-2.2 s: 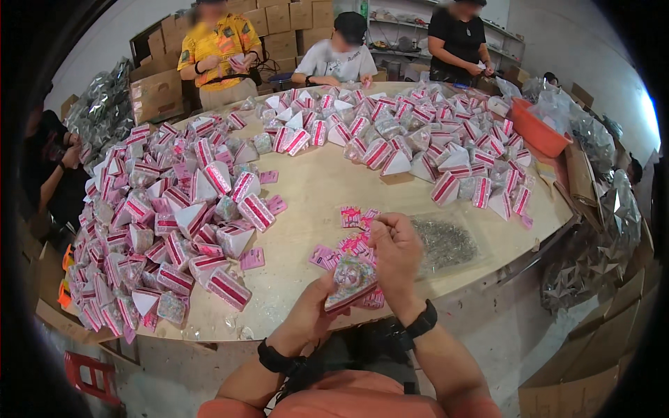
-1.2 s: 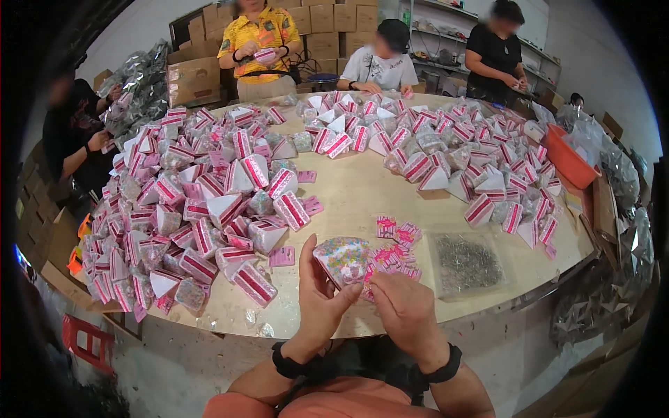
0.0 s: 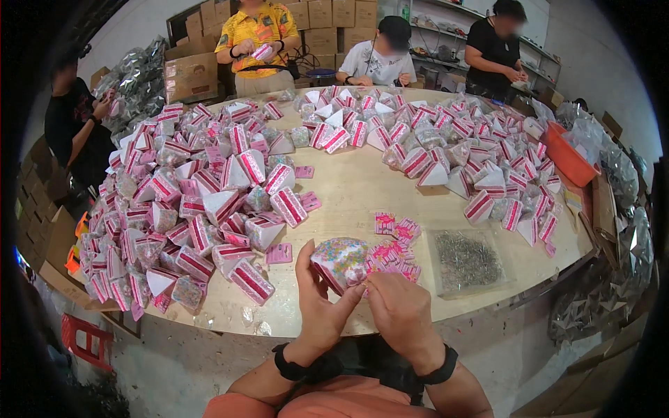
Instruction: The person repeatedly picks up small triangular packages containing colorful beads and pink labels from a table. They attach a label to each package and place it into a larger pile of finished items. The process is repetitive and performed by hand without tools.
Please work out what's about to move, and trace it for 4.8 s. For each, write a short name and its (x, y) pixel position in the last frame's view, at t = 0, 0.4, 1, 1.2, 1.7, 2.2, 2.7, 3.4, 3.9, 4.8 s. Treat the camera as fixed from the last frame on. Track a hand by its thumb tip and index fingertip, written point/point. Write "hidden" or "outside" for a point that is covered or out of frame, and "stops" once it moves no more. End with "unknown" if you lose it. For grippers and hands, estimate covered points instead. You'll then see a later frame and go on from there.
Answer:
triangular cake-slice bead package: (340, 264) (341, 263) (337, 261) (338, 262) (342, 264) (346, 262) (355, 263) (345, 263) stops
pink paper label: hidden hidden hidden hidden hidden hidden (392, 313) (405, 327) (403, 333) (403, 340)
left hand: (364, 286)/(314, 242) (361, 281)/(318, 244) (358, 285)/(315, 251) (361, 287)/(317, 253) (353, 276)/(318, 249) (356, 275)/(321, 248) (357, 278)/(326, 247) (353, 284)/(311, 247) (358, 287)/(308, 252) (358, 288)/(307, 251)
right hand: (373, 290)/(372, 282) (370, 287)/(370, 282) (373, 288)/(374, 284) (373, 287)/(373, 283) (372, 281)/(376, 286) (375, 280)/(374, 273) (384, 289)/(373, 284) (378, 289)/(370, 286) (383, 280)/(372, 284) (381, 285)/(372, 286)

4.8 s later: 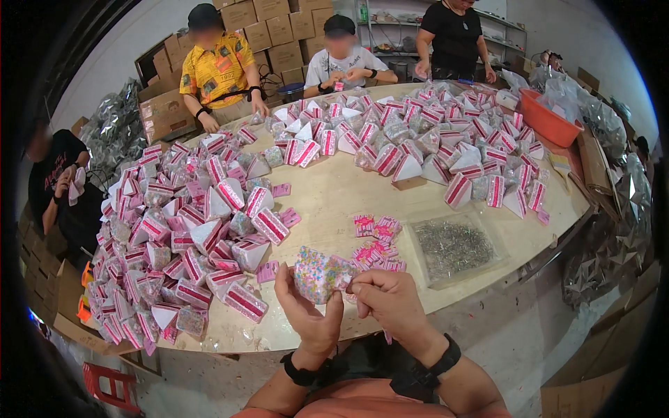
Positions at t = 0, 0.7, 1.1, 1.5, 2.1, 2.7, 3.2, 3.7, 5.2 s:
triangular cake-slice bead package: (320, 276) (321, 275) (322, 276) (328, 274) (329, 275) (330, 275) (323, 272) (296, 261) hidden
pink paper label: (388, 336) (386, 336) (386, 338) hidden hidden (360, 300) (369, 308) (328, 282) hidden
left hand: (338, 293)/(282, 265) (339, 294)/(285, 265) (340, 294)/(288, 266) (340, 291)/(297, 255) (346, 291)/(301, 257) (348, 289)/(309, 259) (331, 280)/(309, 257) (306, 270)/(276, 251) (356, 300)/(347, 269)
right hand: (356, 287)/(348, 289) (358, 287)/(349, 292) (361, 286)/(353, 292) (363, 286)/(355, 292) (364, 285)/(360, 285) (364, 284)/(364, 280) (352, 277)/(352, 271) (334, 272)/(336, 271) (454, 257)/(456, 252)

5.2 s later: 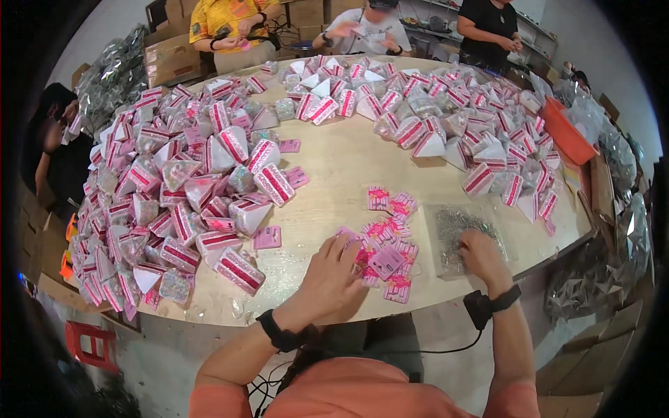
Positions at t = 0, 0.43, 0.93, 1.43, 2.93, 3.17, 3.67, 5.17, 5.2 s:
pink paper label: (386, 261) (389, 257) (393, 252) (398, 247) (424, 304) (429, 334) (414, 293) hidden hidden
left hand: (360, 281)/(356, 246) (390, 276)/(389, 242) (396, 277)/(398, 240) (404, 266)/(392, 222) (419, 286)/(413, 285) (431, 302)/(438, 266) (414, 297)/(405, 295) (401, 275)/(390, 226) (404, 267)/(397, 219)
right hand: (464, 249)/(466, 245) (483, 229)/(482, 225) (486, 230)/(485, 227) (473, 241)/(473, 240) (428, 280)/(420, 282) (422, 294)/(417, 299) (419, 293)/(415, 293) (455, 303)/(454, 297) (456, 303)/(454, 297)

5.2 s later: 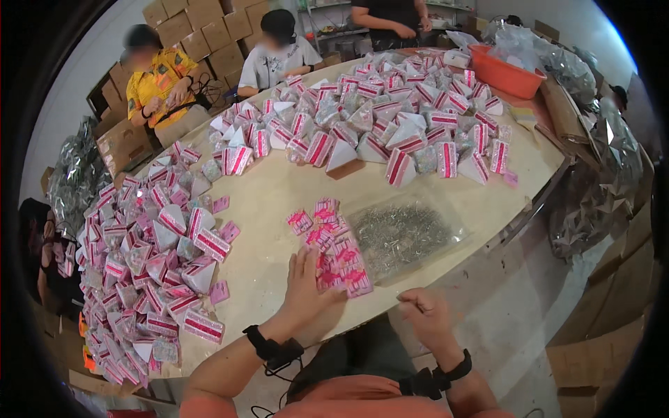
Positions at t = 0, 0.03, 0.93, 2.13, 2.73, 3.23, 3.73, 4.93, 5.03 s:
triangular cake-slice bead package: (399, 167) (399, 167) (380, 156) (265, 295) (275, 307) (250, 307) (241, 307) (253, 303) (251, 304)
pink paper label: hidden hidden hidden hidden (335, 360) (290, 335) hidden hidden hidden
left hand: (341, 291)/(315, 248) (341, 282)/(318, 240) (373, 158)/(365, 152) (259, 284)/(279, 270) (265, 310)/(281, 279) (277, 322)/(253, 284) (279, 326)/(239, 289) (289, 318)/(242, 296) (288, 317)/(243, 297)
right hand: (405, 304)/(404, 297) (406, 304)/(405, 297) (427, 300)/(422, 294) (418, 263)/(414, 255) (308, 325)/(301, 316) (287, 327)/(281, 316) (285, 327)/(283, 317) (296, 313)/(297, 313) (296, 312)/(297, 311)

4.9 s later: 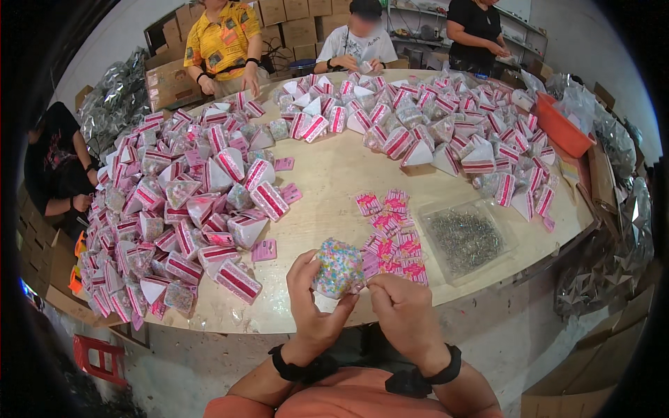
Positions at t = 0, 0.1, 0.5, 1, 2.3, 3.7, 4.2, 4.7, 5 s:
triangular cake-slice bead package: (338, 270) (335, 270) (339, 267) (324, 253) hidden hidden hidden hidden hidden
left hand: (352, 294)/(318, 260) (351, 293)/(317, 261) (351, 289)/(323, 258) (332, 266)/(302, 233) (392, 269)/(392, 247) (395, 259)/(400, 267) (393, 266)/(400, 269) (396, 276)/(394, 273) (397, 274)/(392, 275)
right hand: (375, 288)/(373, 288) (374, 288)/(373, 287) (373, 283)/(371, 280) (371, 269)/(374, 261) (473, 226)/(475, 223) (427, 270)/(430, 264) (417, 268)/(421, 265) (415, 267)/(414, 265) (410, 266)/(406, 269)

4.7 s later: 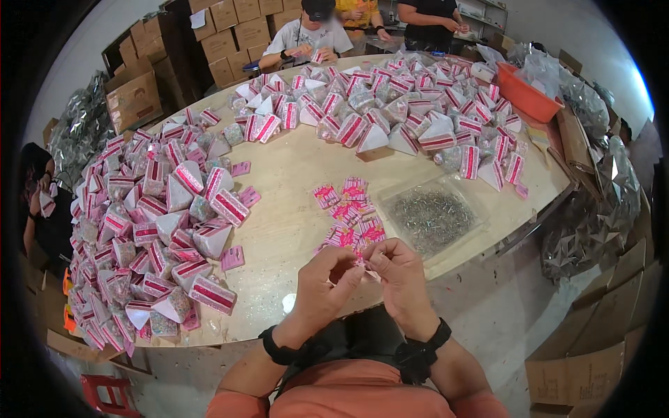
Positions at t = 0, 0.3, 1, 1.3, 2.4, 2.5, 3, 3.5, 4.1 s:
triangular cake-slice bead package: (373, 139) (373, 139) (373, 139) (373, 139) (373, 136) (370, 135) (353, 127) (317, 214) (291, 240)
pink paper label: (361, 261) (363, 279) (373, 317) (362, 307) (415, 300) (419, 300) (408, 301) (393, 303) hidden
left hand: (356, 267)/(354, 264) (356, 265)/(352, 267) (358, 299)/(363, 275) (359, 281)/(352, 284) (373, 151)/(375, 122) (377, 155)/(381, 127) (347, 126)/(344, 115) (299, 218)/(323, 200) (280, 257)/(295, 220)
right hand: (375, 256)/(374, 253) (369, 255)/(366, 258) (366, 284)/(362, 294) (362, 289)/(362, 284) (412, 280)/(407, 274) (416, 279)/(411, 274) (404, 277)/(398, 270) (382, 275)/(376, 265) (331, 269)/(326, 256)

